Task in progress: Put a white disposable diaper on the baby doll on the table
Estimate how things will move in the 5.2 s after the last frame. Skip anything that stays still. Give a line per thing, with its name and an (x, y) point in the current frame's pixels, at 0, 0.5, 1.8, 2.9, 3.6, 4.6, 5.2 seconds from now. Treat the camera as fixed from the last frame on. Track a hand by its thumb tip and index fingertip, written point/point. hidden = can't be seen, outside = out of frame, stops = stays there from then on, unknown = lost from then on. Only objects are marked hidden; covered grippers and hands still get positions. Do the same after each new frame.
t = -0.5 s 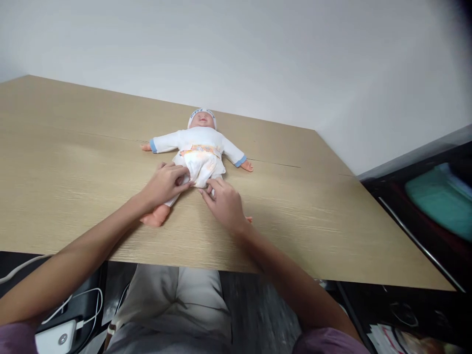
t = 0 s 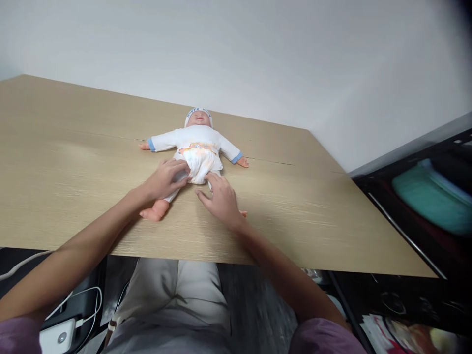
baby doll in white outfit: (197, 150) (197, 150) (197, 150) (197, 150) (197, 150) (221, 200) (186, 349)
white disposable diaper: (198, 162) (198, 162) (199, 164) (198, 164) (197, 163) (232, 229) outside
left hand: (191, 178)/(188, 178) (195, 178)/(183, 170) (193, 175)/(177, 163) (195, 175)/(191, 173) (175, 159)/(174, 166) (170, 207)/(156, 187) outside
right hand: (198, 190)/(200, 182) (202, 181)/(213, 174) (207, 175)/(210, 181) (206, 179)/(208, 182) (227, 167)/(227, 165) (236, 176)/(233, 169) (205, 293)/(200, 281)

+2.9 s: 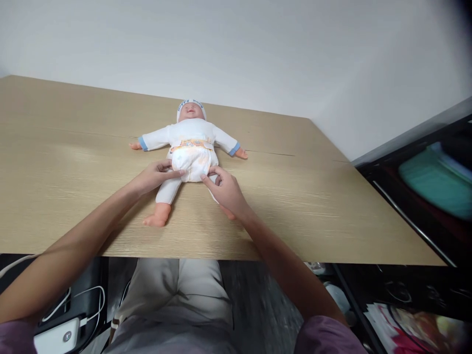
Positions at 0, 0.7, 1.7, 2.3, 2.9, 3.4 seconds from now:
baby doll in white outfit: (192, 147) (192, 147) (217, 196) (187, 345) outside outside
white disposable diaper: (192, 160) (191, 159) (229, 226) outside outside outside
left hand: (189, 172)/(186, 170) (167, 156)/(168, 163) (163, 206)/(148, 186) outside outside outside/(210, 347)
right hand: (201, 175)/(204, 178) (223, 162)/(223, 160) (232, 171)/(229, 163) (205, 291)/(200, 278) (221, 291)/(223, 291) (205, 322)/(195, 312)

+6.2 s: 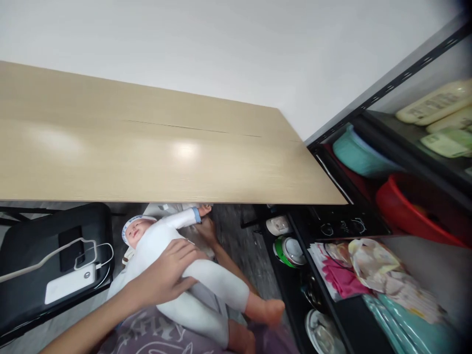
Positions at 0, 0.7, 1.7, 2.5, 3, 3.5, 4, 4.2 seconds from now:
baby doll in white outfit: (173, 264) (173, 266) (182, 272) (181, 166) (179, 141) (178, 123) stops
white disposable diaper: (177, 216) (188, 234) stops
left hand: (196, 276)/(210, 260) (205, 293)/(216, 274) (133, 263)/(125, 239) (155, 160)/(143, 156) (155, 133)/(144, 128) (159, 119)/(146, 115) (148, 123)/(141, 112) (145, 122)/(140, 112)
right hand: (191, 219)/(194, 215) (189, 230)/(192, 212) (212, 220)/(211, 207) (209, 164)/(213, 159) (205, 140)/(207, 137) (201, 124)/(205, 122) (199, 129)/(206, 119) (201, 129)/(206, 120)

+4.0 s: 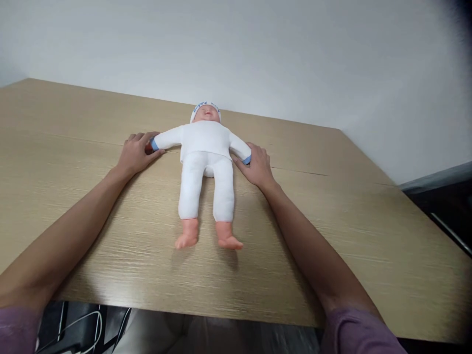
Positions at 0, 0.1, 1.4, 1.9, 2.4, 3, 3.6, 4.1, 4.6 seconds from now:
white disposable diaper: (206, 329) (206, 329) (206, 329) outside outside outside (192, 332) (193, 315) (197, 313)
left hand: (166, 150)/(158, 134) (163, 148)/(158, 134) (191, 323)/(185, 323) unknown
right hand: (234, 158)/(244, 145) (236, 159)/(245, 145) (239, 341)/(238, 321) outside/(217, 343) outside outside (180, 311)/(185, 265) (180, 309)/(180, 267) (181, 307)/(180, 265)

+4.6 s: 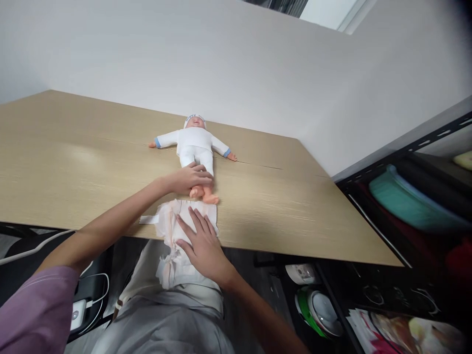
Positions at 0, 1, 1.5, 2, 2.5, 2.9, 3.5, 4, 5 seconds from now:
white disposable diaper: (187, 244) (193, 187) (193, 188) (193, 185) (195, 183) (199, 179) (200, 183) (199, 182) (194, 191)
left hand: (200, 187)/(210, 188) (207, 147)/(217, 136) (208, 153)/(218, 144) (207, 153)/(218, 144) (207, 153)/(218, 144) (210, 153)/(218, 143) (208, 153)/(218, 143) (207, 153)/(218, 144) (200, 175)/(213, 175)
right hand: (177, 241)/(177, 216) (197, 166)/(193, 161) (209, 168)/(211, 160) (201, 160)/(205, 164) (207, 156)/(213, 160) (210, 163)/(212, 166) (214, 158)/(214, 162) (209, 169)/(209, 168) (209, 163)/(215, 167)

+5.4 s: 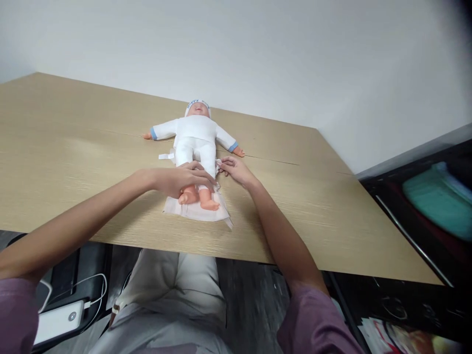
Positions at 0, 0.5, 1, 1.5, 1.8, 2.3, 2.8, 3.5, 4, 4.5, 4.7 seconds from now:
baby doll in white outfit: (196, 139) (197, 138) (197, 138) (197, 138) (197, 138) (197, 135) (204, 127) (202, 124) (201, 129) (198, 137) (198, 139)
white disposable diaper: (196, 194) (194, 190) (194, 195) (191, 190) (193, 189) (193, 189) (195, 184) (194, 170) stops
left hand: (185, 190)/(213, 192) (216, 176)/(223, 173) (220, 178)/(211, 180) (198, 170)/(213, 171) (169, 178)/(194, 176) (194, 172)/(199, 152) (219, 133)/(212, 116) (216, 116)/(207, 106) (211, 131)/(205, 115) (184, 161)/(188, 152) (164, 174)/(178, 172)
right hand: (213, 163)/(220, 164) (215, 163)/(221, 165) (225, 160)/(230, 161) (227, 158)/(223, 155) (215, 182)/(197, 177) (213, 164)/(205, 152) (205, 163)/(207, 149) (181, 154)/(188, 142) (206, 159)/(217, 143) (218, 167)/(209, 159) (225, 180)/(210, 182)

